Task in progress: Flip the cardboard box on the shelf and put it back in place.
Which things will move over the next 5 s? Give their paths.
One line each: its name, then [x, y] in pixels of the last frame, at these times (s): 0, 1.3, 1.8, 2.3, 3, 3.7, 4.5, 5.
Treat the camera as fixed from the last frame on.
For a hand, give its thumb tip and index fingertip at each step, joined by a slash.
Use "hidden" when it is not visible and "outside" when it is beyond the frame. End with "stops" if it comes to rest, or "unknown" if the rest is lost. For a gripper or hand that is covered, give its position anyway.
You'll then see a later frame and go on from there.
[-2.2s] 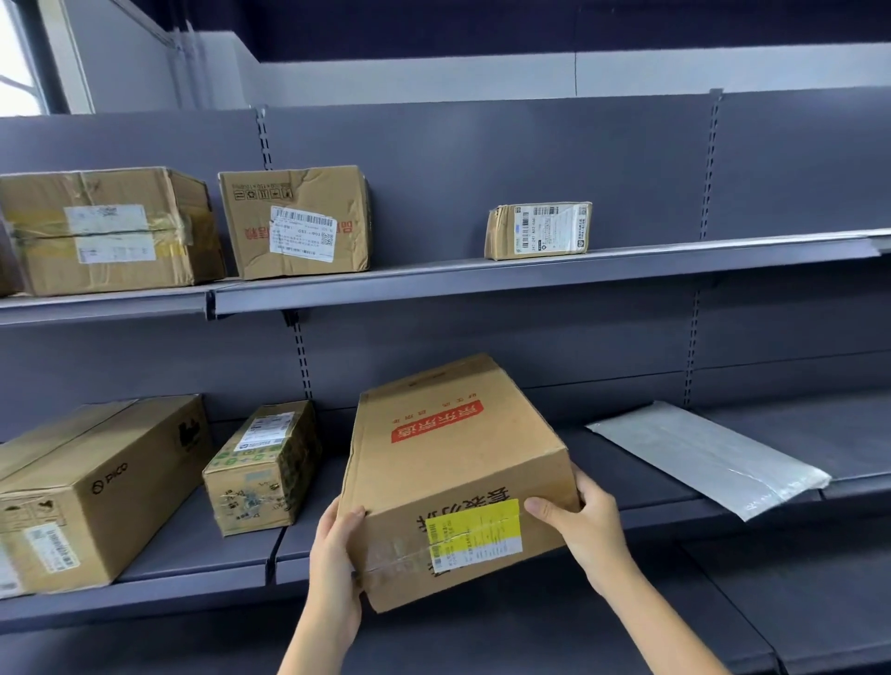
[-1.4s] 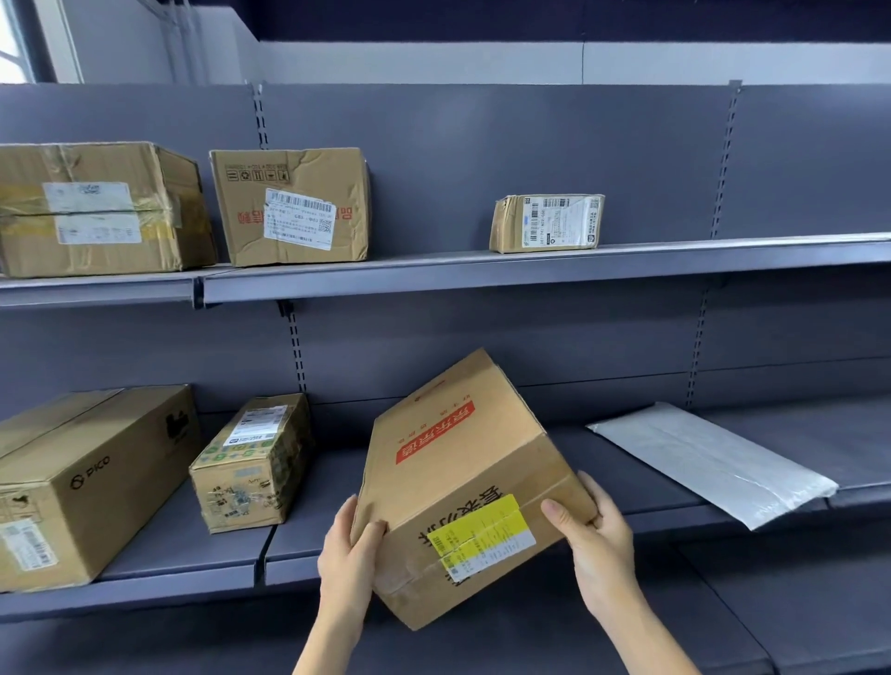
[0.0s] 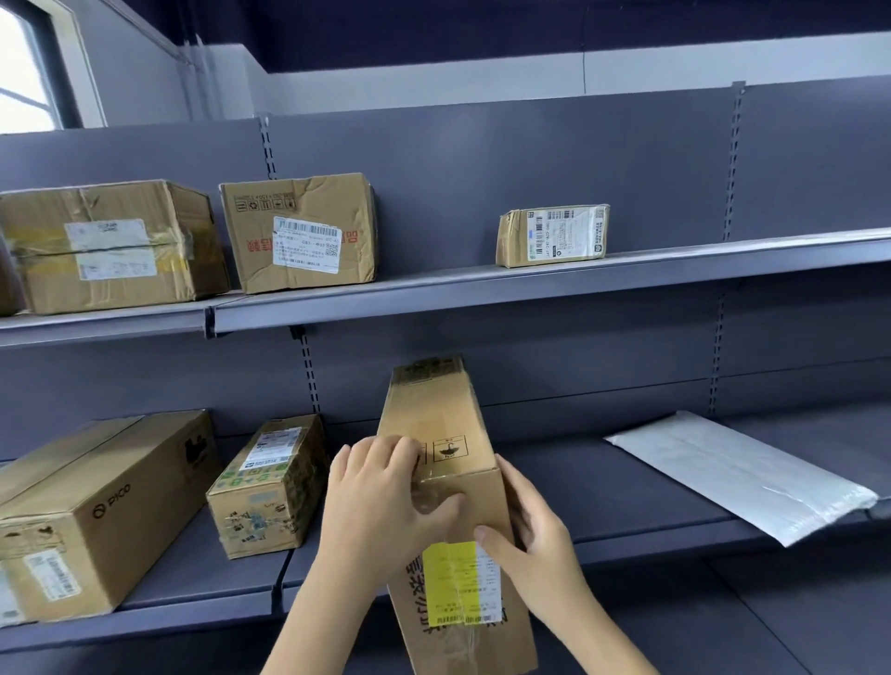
cardboard box with red logo and yellow label: [445, 508] [469, 541] [469, 537] [475, 525] [480, 506] [471, 505] [459, 489] [443, 478]
left hand: [462, 494]/[426, 463] [384, 581]/[373, 567] [385, 582]/[373, 568] [453, 600]/[409, 558] [477, 632]/[471, 566] [377, 520]/[364, 468] [365, 571]/[371, 503] [348, 528]/[351, 479]
right hand: [468, 528]/[486, 454] [538, 584]/[574, 520] [536, 560]/[564, 505] [543, 518]/[597, 489] [489, 556]/[517, 492] [564, 549]/[549, 486] [540, 507]/[532, 441] [506, 487]/[503, 429]

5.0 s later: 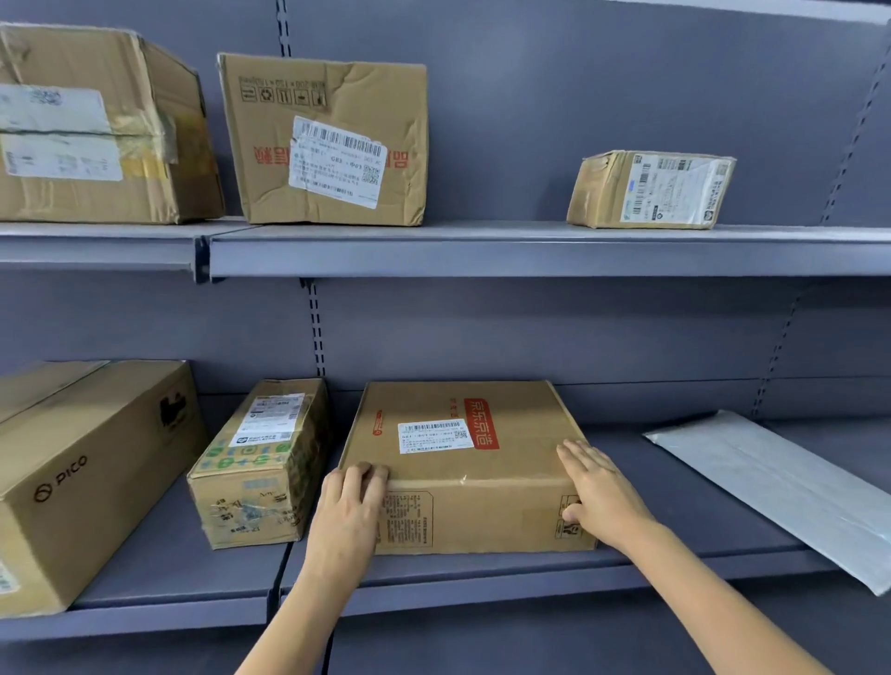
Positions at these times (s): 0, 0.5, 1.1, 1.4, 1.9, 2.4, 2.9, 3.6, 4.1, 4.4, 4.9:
white plastic delivery bag: [787, 490] [787, 490] [787, 490] [787, 490] [787, 490] [787, 490] [794, 498] [834, 486] [869, 455] [846, 518] [789, 550]
left hand: [364, 529]/[372, 471] [359, 511]/[367, 464] [526, 639]/[522, 531] outside/[740, 582] outside/[814, 557] [852, 619]/[822, 552] [810, 617]/[791, 532] [821, 508]/[815, 479] [839, 472]/[807, 445] outside/[786, 476] [863, 545]/[793, 523]
right hand: [559, 497]/[559, 427] [561, 503]/[565, 436] [726, 551]/[719, 479] outside outside outside outside/[888, 497] outside outside outside outside

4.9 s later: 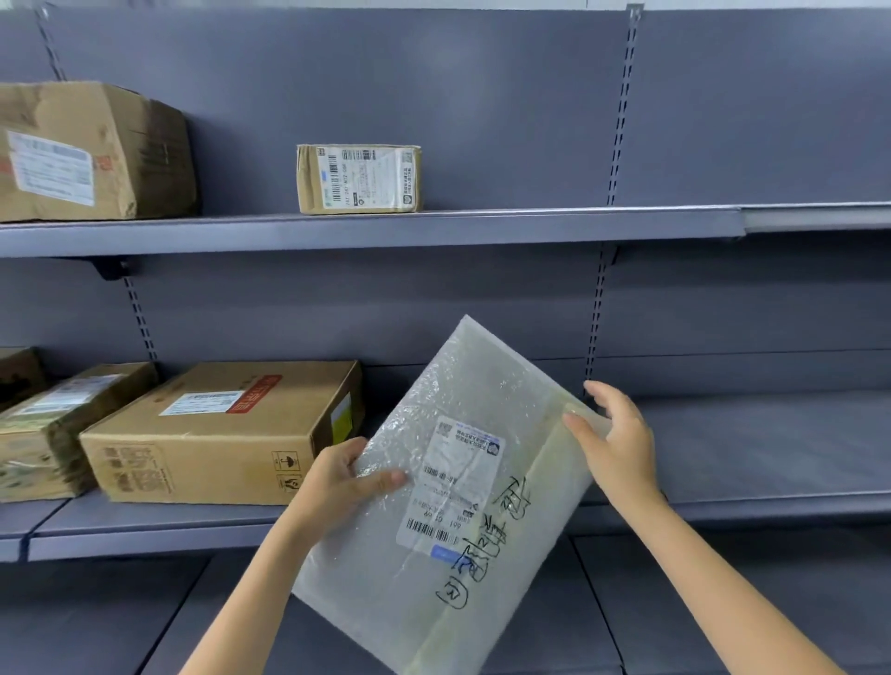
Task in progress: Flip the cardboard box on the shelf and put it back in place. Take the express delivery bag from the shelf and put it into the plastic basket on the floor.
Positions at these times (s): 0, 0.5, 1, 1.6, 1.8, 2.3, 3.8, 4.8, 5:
white plastic delivery bag: [452, 501] [446, 476] [455, 539] [375, 527] [290, 537] outside outside outside outside
left hand: [411, 481]/[395, 468] [391, 479]/[382, 469] [359, 467]/[318, 424] [245, 557]/[251, 515] [146, 589]/[151, 557] outside outside outside outside
right hand: [567, 414]/[581, 381] [503, 500]/[500, 476] [512, 528]/[501, 498] [468, 453]/[473, 445] [435, 474]/[426, 451] [305, 660]/[273, 644] outside outside outside

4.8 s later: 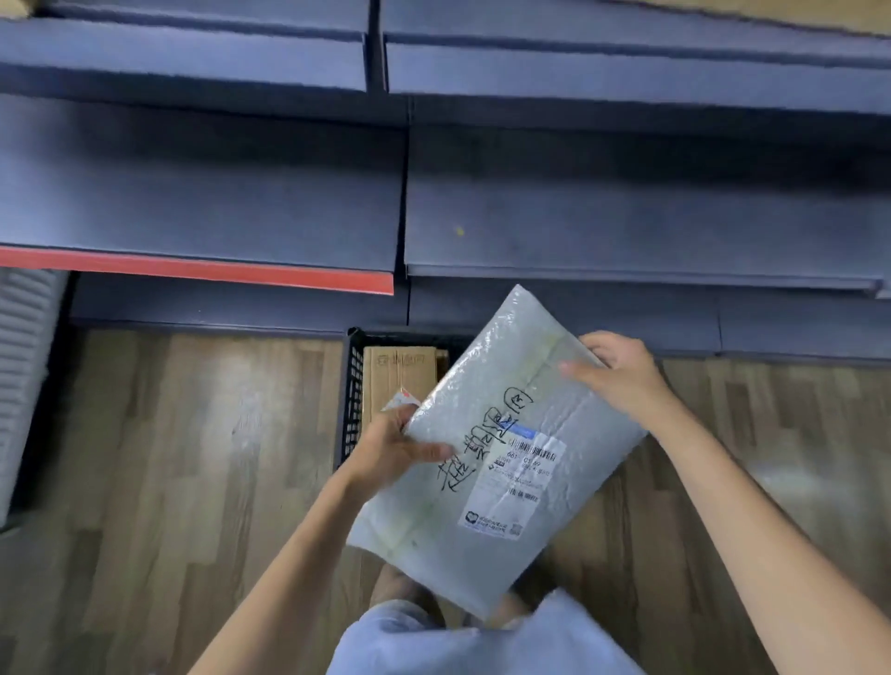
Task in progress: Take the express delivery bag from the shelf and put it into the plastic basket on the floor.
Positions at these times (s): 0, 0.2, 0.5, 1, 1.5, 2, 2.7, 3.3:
white plastic delivery bag: [498, 452] [479, 438] [485, 441] [506, 454] [493, 404] [489, 392] stops
left hand: [453, 458]/[443, 434] [439, 457]/[439, 431] [450, 457]/[448, 441] [476, 465]/[454, 452] [471, 425]/[442, 414] [465, 415]/[440, 403] [473, 432]/[463, 409] [478, 437]/[469, 405]
right hand: [557, 368]/[564, 357] [557, 382]/[577, 354] [531, 419]/[565, 422] [536, 463]/[548, 450] [525, 411]/[534, 394] [532, 410]/[521, 393] [505, 424]/[513, 396] [496, 433]/[505, 398]

